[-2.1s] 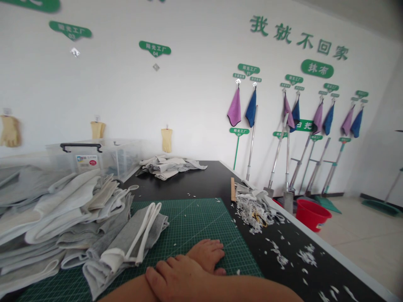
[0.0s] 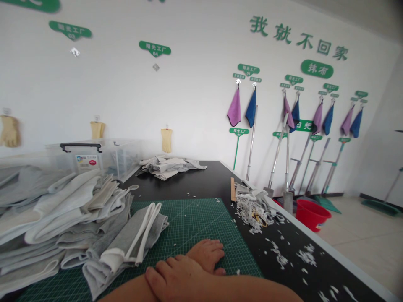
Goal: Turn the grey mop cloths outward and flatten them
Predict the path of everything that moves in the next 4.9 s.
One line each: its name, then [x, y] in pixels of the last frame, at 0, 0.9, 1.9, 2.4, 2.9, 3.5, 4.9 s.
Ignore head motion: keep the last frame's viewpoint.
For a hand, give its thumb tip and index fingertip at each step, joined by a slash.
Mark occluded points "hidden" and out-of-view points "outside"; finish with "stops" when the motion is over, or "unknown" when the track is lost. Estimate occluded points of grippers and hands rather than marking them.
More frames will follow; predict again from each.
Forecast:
left hand: [225, 277]/[225, 256] [226, 277]/[226, 256] [225, 276]/[226, 256] [226, 276]/[225, 256] [225, 276]/[226, 255] [226, 277]/[225, 245] [225, 276]/[225, 256]

